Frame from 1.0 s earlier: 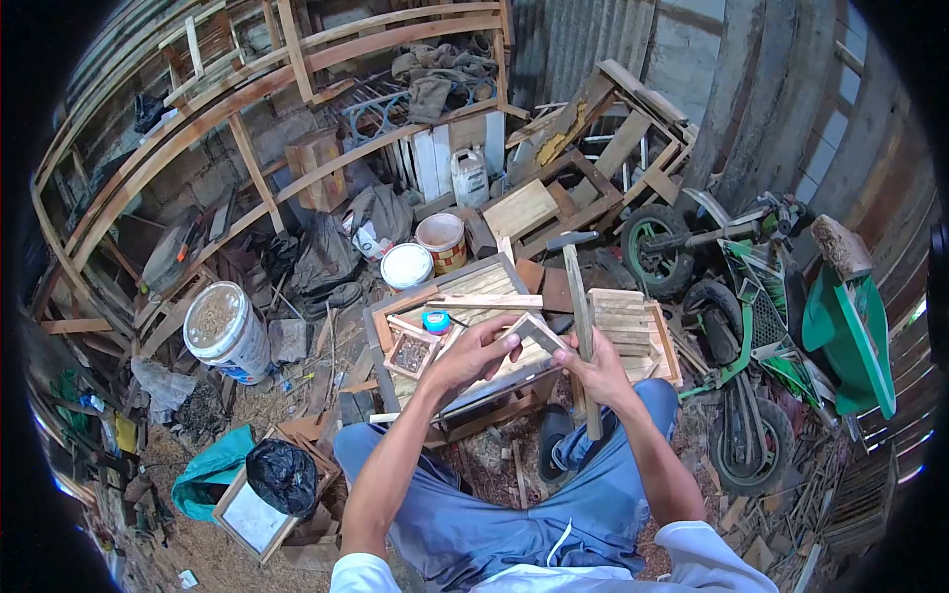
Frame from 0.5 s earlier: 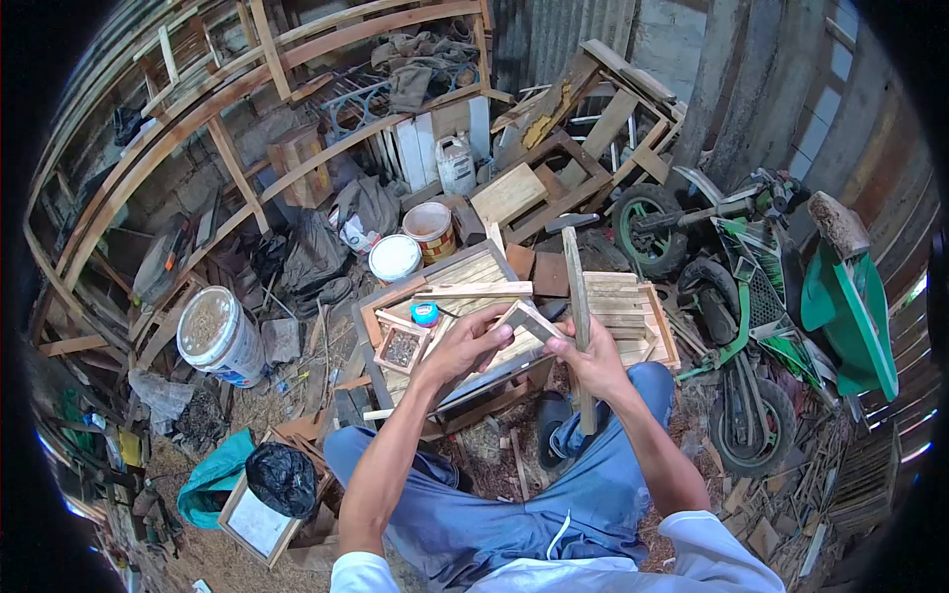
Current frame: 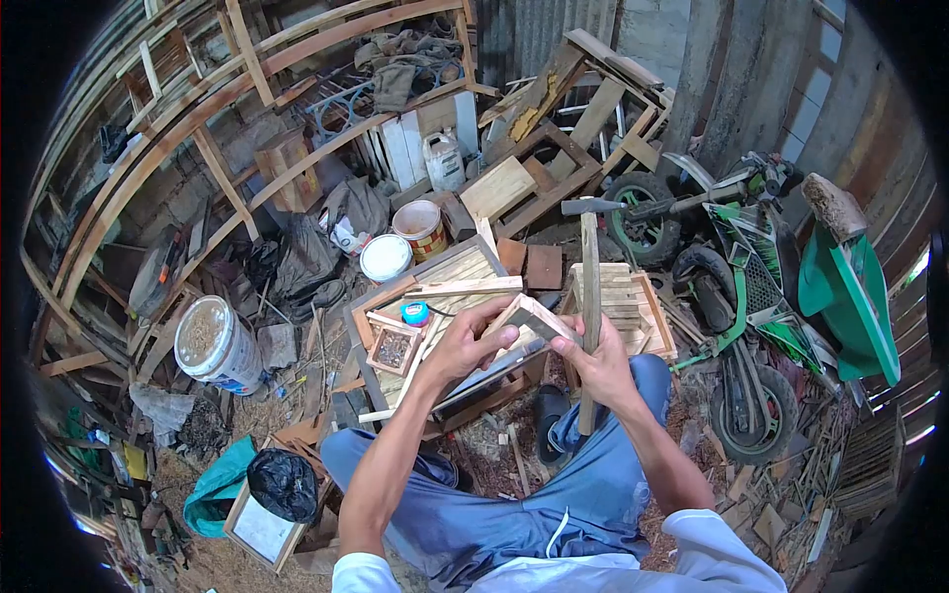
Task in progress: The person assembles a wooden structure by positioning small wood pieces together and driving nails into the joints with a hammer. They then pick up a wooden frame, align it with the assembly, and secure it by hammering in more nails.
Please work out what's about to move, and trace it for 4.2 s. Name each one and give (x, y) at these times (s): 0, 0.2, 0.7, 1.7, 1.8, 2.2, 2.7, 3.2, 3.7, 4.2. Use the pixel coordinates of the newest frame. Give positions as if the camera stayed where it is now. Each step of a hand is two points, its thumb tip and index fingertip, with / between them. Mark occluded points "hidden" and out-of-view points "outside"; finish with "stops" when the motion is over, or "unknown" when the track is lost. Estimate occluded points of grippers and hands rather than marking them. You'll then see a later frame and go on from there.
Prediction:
wooden-handled hammer: (590, 291) (592, 289) (589, 311) (577, 297) (576, 297) (570, 298) (527, 282) (515, 303) (519, 299) (485, 312)
L-shaped wooden assembly: (526, 314) (529, 314) (531, 319) (532, 328) (531, 328) (504, 296) (458, 331) (461, 322) (474, 319) (453, 327)
left hand: (519, 332)/(524, 303) (523, 336)/(526, 307) (543, 332)/(532, 307) (510, 345)/(526, 314) (504, 343)/(520, 310) (500, 323)/(492, 305) (434, 326)/(458, 331) (456, 341)/(453, 320) (468, 336)/(466, 314) (452, 338)/(446, 320)
right hand: (553, 338)/(578, 332) (556, 340)/(578, 333) (577, 338)/(585, 336) (556, 349)/(565, 319) (551, 348)/(562, 321) (513, 342)/(544, 338) (504, 339)/(510, 295) (493, 347)/(502, 322) (498, 354)/(508, 325) (482, 344)/(491, 326)

